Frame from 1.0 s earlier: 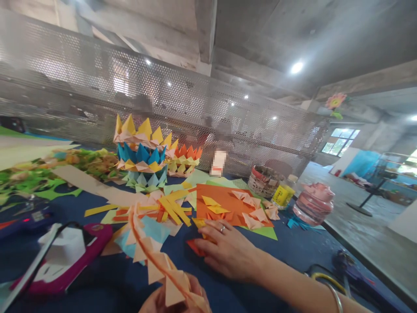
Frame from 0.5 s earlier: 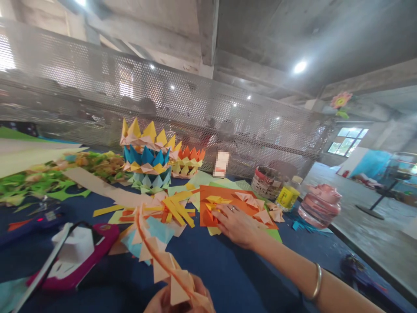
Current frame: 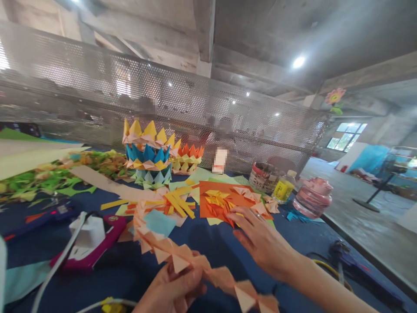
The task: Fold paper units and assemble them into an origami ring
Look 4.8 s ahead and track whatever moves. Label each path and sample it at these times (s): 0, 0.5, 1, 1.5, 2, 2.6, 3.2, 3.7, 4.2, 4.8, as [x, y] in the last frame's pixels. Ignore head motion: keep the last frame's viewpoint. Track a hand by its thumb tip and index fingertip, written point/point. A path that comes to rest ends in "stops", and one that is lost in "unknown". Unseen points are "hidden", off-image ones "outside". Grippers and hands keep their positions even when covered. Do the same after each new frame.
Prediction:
peach origami chain: [179, 257] [192, 264] [204, 293] outside outside outside outside outside outside [206, 303]
peach folded paper unit: [259, 209] [259, 209] [259, 209] [259, 209] [259, 209] [257, 216] [255, 213] [265, 228] [267, 244] [269, 241]
left hand: [203, 266]/[198, 256] [206, 260]/[203, 257] [207, 261]/[207, 258] [241, 305]/[241, 286] outside [277, 284]/[277, 269] [256, 246]/[259, 243] [251, 237]/[249, 217] [263, 240]/[254, 238] [265, 278]/[273, 277]
right hand: [236, 231]/[226, 217] [272, 291]/[258, 261] [273, 293]/[268, 268] [273, 274]/[266, 280] [284, 259]/[263, 246] [260, 224]/[261, 217] [251, 218]/[252, 210] [267, 226]/[262, 234] [263, 247]/[255, 244] [271, 240]/[271, 248]

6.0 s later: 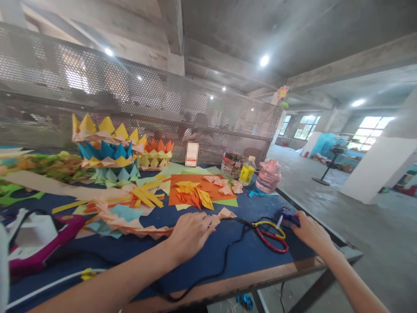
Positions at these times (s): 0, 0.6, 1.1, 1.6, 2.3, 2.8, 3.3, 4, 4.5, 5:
peach origami chain: [140, 231] [143, 233] [149, 230] [152, 232] [151, 233] [149, 232] [149, 233] [148, 234] [146, 231] [150, 229]
dark blue hot glue gun: [289, 218] [272, 238] [257, 252] [257, 257] [263, 257] [296, 218] [290, 217] stops
left hand: [215, 226]/[209, 229] [213, 235]/[211, 239] [214, 244]/[215, 246] [215, 246]/[216, 248] [214, 245]/[216, 246] [214, 238]/[216, 241] unknown
right hand: [295, 221]/[295, 216] [268, 253]/[261, 244] [253, 270]/[250, 269] [253, 276]/[246, 260] [264, 279]/[259, 265] [291, 224]/[294, 215] [294, 223]/[290, 216] [225, 212]/[225, 210] [230, 210]/[229, 210] [228, 220]/[227, 224]

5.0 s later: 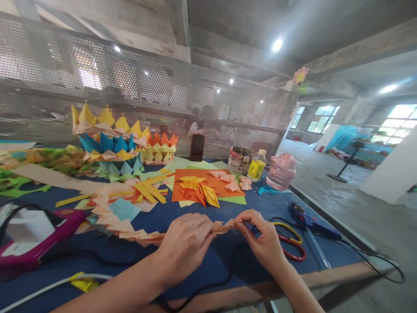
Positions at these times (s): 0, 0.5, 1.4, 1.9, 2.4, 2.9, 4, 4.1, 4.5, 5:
peach folded paper unit: [230, 223] [228, 229] [226, 231] [225, 232] [227, 231] [224, 234] hidden hidden hidden hidden
left hand: [215, 230]/[212, 236] [216, 232]/[210, 239] [216, 230]/[210, 238] [216, 232]/[212, 244] [216, 231]/[212, 242] [215, 233]/[212, 245] [221, 240]/[217, 248] [219, 240]/[215, 250] [214, 246]/[213, 254] [216, 237]/[213, 246]
right hand: [237, 222]/[235, 226] [232, 226]/[231, 229] [229, 229]/[230, 235] [228, 232]/[228, 237] [228, 231]/[226, 233] [229, 232]/[228, 238] [223, 239]/[224, 247] [224, 239]/[223, 247] [224, 240]/[224, 253] [226, 237]/[222, 249]

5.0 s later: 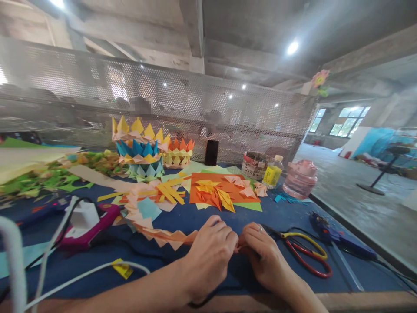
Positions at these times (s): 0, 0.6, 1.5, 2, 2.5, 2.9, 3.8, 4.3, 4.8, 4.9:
peach origami chain: [163, 237] [177, 239] [176, 248] [173, 264] [173, 245] [174, 246] [187, 255] [161, 208] [195, 198] [199, 198]
left hand: [234, 242]/[232, 250] [188, 197]/[189, 182] [146, 190]/[143, 180] [181, 186]/[190, 185] [202, 200]/[212, 207] [204, 209]/[214, 216] [210, 244]/[203, 242] [207, 260]/[202, 250] [199, 223]/[200, 228] [198, 221]/[200, 226]
right hand: [244, 242]/[240, 254] [241, 239]/[238, 242] [243, 255]/[239, 259] [241, 227]/[232, 233] [223, 220]/[214, 222] [217, 230]/[214, 228] [206, 211]/[199, 214] [203, 210]/[194, 214] [222, 204]/[216, 211] [223, 209]/[221, 213]

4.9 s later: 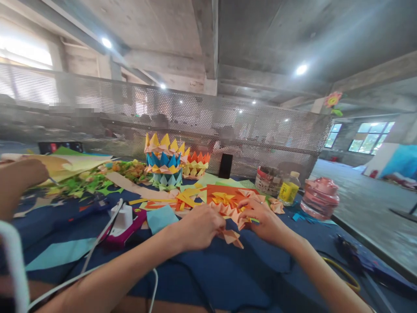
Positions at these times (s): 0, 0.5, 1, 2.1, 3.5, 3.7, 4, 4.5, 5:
dark blue hot glue gun: [362, 259] [362, 259] [362, 259] [362, 259] [379, 262] [370, 263] [311, 296] [272, 281] [269, 282]
left hand: [219, 232]/[220, 237] [218, 258]/[230, 250] [228, 255]/[230, 256] [232, 255]/[239, 263] [234, 264]/[241, 270] [234, 264]/[241, 271] [233, 264]/[239, 271] [228, 263]/[233, 273] [228, 263]/[232, 274]
right hand: [241, 223]/[239, 227] [239, 244]/[241, 245] [241, 243]/[242, 242] [237, 246]/[238, 248] [384, 272]/[371, 260] [365, 278]/[357, 273] outside/[298, 298] [272, 299]/[270, 294] [274, 303]/[265, 275]

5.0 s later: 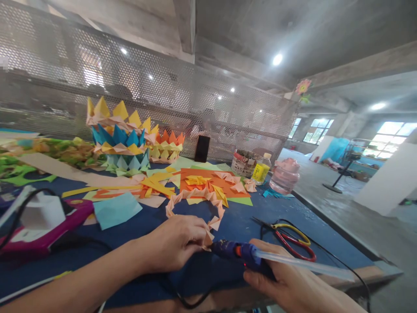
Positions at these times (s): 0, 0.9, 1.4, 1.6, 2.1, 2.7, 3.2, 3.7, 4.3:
dark blue hot glue gun: [244, 255] [258, 262] [319, 213] [321, 219] [308, 220] [314, 222] stops
left hand: [202, 244]/[206, 255] [204, 245]/[207, 251] [205, 246]/[209, 250] [205, 245]/[208, 250] [204, 245]/[210, 250] [205, 246]/[210, 252] [196, 229]/[196, 234] [198, 221]/[203, 226] [196, 220]/[197, 224]
right hand: [248, 274]/[240, 249] [262, 282]/[254, 261] [318, 218]/[316, 210] [320, 222]/[318, 214] [323, 229]/[312, 217] [224, 227]/[210, 208] [221, 204]/[220, 207] [213, 215]/[216, 218] [211, 220]/[214, 225]

